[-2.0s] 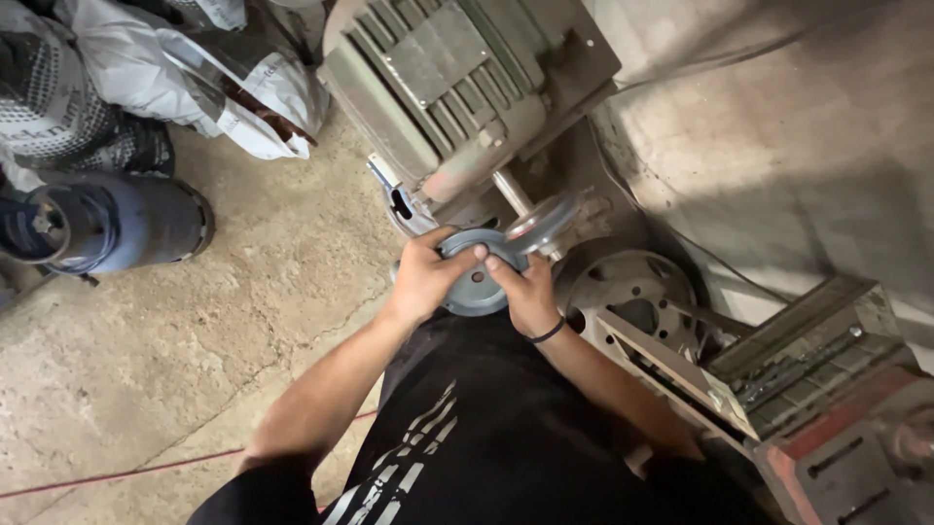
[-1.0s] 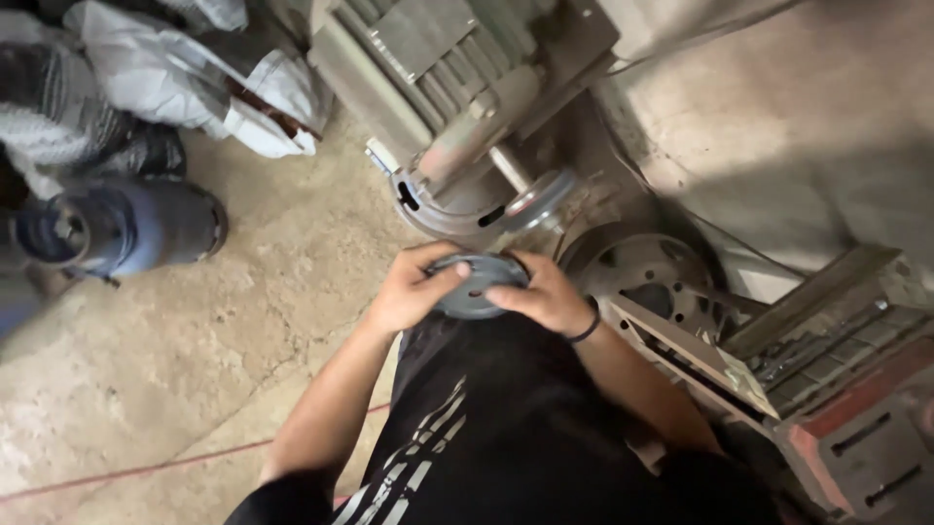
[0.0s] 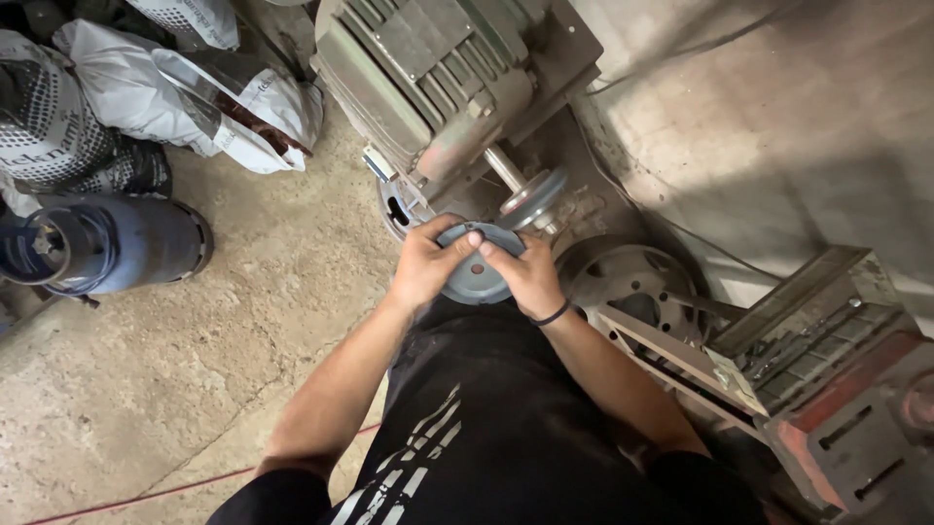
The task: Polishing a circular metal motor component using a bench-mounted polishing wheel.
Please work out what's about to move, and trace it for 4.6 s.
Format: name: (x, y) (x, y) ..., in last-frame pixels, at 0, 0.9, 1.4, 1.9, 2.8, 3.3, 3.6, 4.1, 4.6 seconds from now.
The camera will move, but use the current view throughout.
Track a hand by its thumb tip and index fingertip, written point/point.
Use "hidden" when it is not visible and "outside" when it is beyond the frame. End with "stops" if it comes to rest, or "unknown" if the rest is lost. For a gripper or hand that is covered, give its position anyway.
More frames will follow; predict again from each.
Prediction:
round gray metal motor cover: (477, 264) (480, 261) (491, 266) (501, 267) (499, 266) (500, 265) (501, 261) (490, 273) (505, 265)
left hand: (484, 233)/(476, 229) (490, 230)/(482, 228) (508, 238)/(496, 235) (520, 241)/(504, 237) (520, 256)/(509, 232) (525, 252)/(509, 226) (524, 248)/(509, 225) (491, 280)/(483, 253) (523, 289)/(512, 241)
right hand: (478, 244)/(482, 241) (480, 245)/(481, 238) (498, 247)/(497, 243) (504, 243)/(507, 249) (503, 236)/(504, 242) (506, 243)/(507, 240) (510, 240)/(507, 237) (502, 250)/(499, 233) (524, 232)/(515, 241)

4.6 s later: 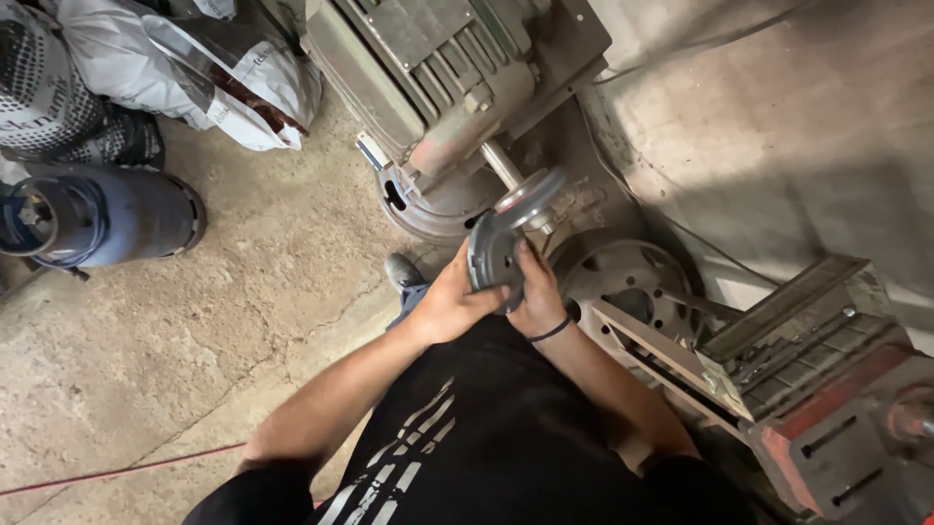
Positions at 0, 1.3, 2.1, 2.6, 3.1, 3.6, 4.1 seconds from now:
round gray metal motor cover: (496, 264) (498, 256) (501, 263) (491, 264) (477, 277) (476, 269) (417, 304)
left hand: (513, 290)/(504, 240) (503, 263)/(504, 234) (516, 283)/(487, 234) (505, 266)/(504, 229) (469, 259)/(486, 242) (466, 251)/(481, 234) (381, 294)/(388, 282)
right hand: (517, 230)/(508, 239) (526, 242)/(511, 244) (523, 235)/(508, 240) (514, 264)/(508, 260) (488, 294)/(483, 284) (488, 276)/(488, 275) (446, 292)/(439, 290)

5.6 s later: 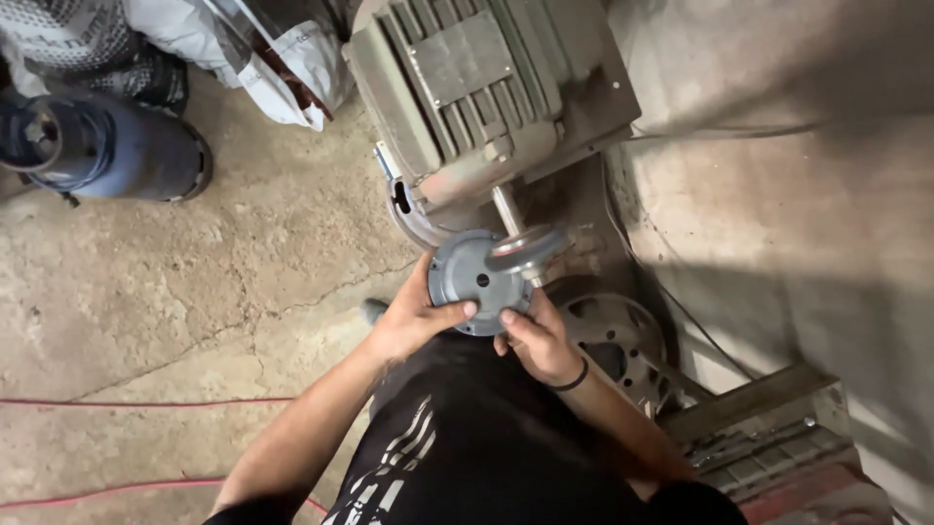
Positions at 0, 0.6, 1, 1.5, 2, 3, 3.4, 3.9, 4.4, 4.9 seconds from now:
left hand: (491, 311)/(467, 252) (500, 325)/(473, 261) (487, 312)/(454, 247) (486, 313)/(466, 253) (492, 300)/(472, 251) (491, 298)/(462, 234) (513, 313)/(486, 247) (502, 296)/(477, 237) (487, 312)/(461, 240) (454, 296)/(440, 239)
right hand: (505, 310)/(511, 270) (515, 321)/(517, 283) (505, 307)/(506, 271) (508, 313)/(513, 274) (505, 307)/(509, 269) (494, 305)/(500, 264) (509, 317)/(523, 270) (500, 304)/(508, 270) (486, 324)/(501, 269) (487, 302)/(479, 279)

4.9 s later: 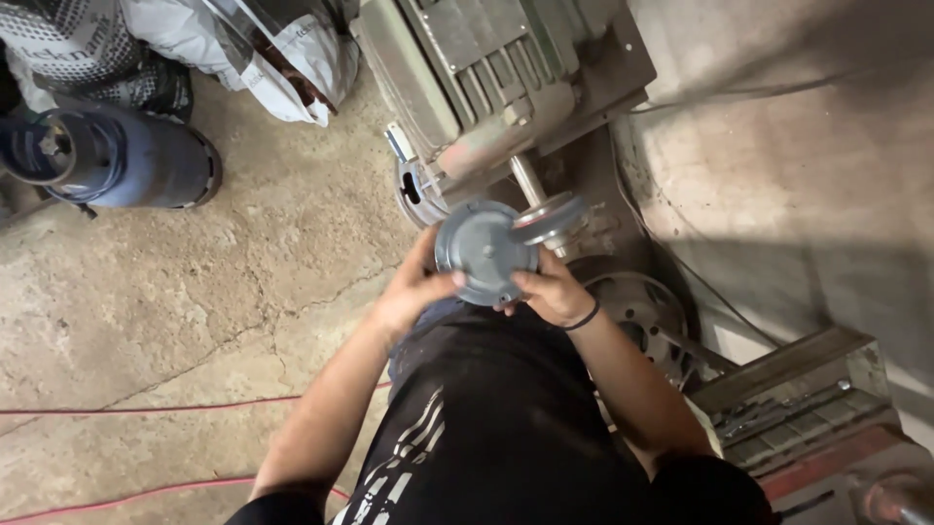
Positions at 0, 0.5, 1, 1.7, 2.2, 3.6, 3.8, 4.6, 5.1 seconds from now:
round gray metal motor cover: (487, 252) (500, 261) (512, 257) (532, 262) (508, 255) (486, 244) (493, 242) (502, 242) (537, 262)
left hand: (477, 272)/(458, 217) (507, 287)/(478, 215) (514, 276)/(497, 222) (536, 286)/(522, 230) (524, 281)/(503, 216) (493, 301)/(478, 225) (509, 297)/(491, 227) (544, 291)/(517, 234) (556, 308)/(540, 261)
right hand: (509, 279)/(499, 256) (524, 285)/(516, 268) (526, 296)/(523, 273) (543, 300)/(543, 275) (517, 295)/(515, 266) (503, 274)/(497, 251) (511, 273)/(508, 249) (515, 275)/(512, 257) (545, 294)/(550, 266)

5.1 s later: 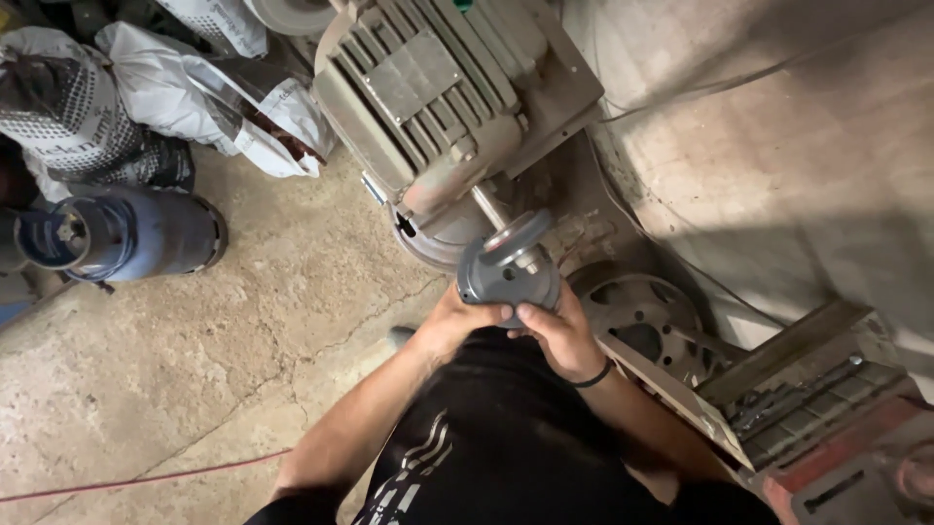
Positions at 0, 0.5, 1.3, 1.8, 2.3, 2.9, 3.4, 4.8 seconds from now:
round gray metal motor cover: (508, 277) (474, 258) (475, 275) (446, 305) (491, 287) (468, 280) (505, 280) (507, 277)
left hand: (527, 318)/(509, 276) (503, 303)/(483, 260) (496, 318)/(482, 285) (448, 342)/(449, 288) (495, 324)/(471, 273) (473, 308)/(450, 265) (509, 303)/(495, 263) (523, 304)/(500, 272)
right hand: (521, 306)/(525, 279) (486, 287)/(486, 268) (489, 302)/(494, 275) (474, 310)/(463, 278) (519, 308)/(508, 294) (496, 298)/(489, 284) (530, 306)/(521, 275) (532, 308)/(532, 272)

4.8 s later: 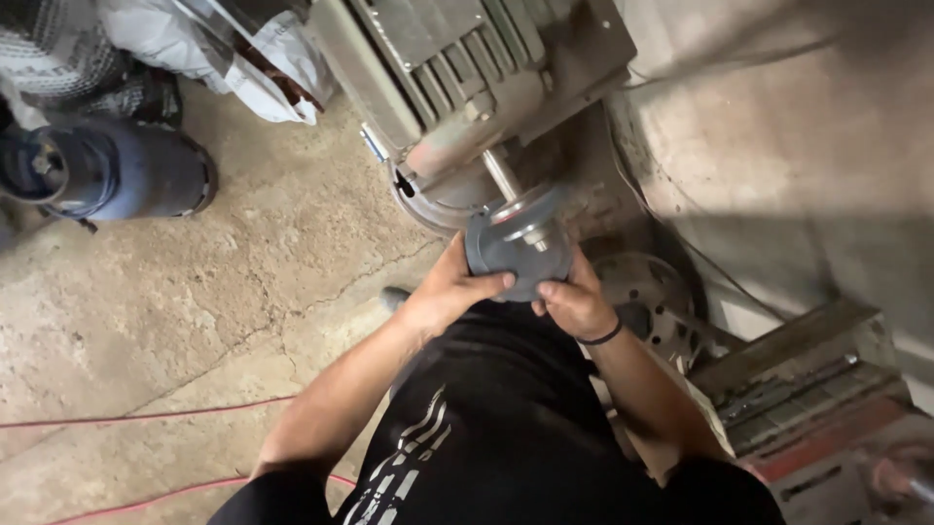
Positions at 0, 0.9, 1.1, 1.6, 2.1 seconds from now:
round gray metal motor cover: (517, 252) (509, 250) (518, 257) (511, 250) (496, 258)
left hand: (533, 284)/(509, 247) (525, 280)/(499, 239) (542, 285)/(518, 244) (536, 279)/(511, 238) (501, 288)/(481, 239)
right hand: (538, 287)/(542, 249) (526, 285)/(528, 248) (537, 290)/(540, 253) (534, 283)/(534, 244) (518, 296)/(518, 257)

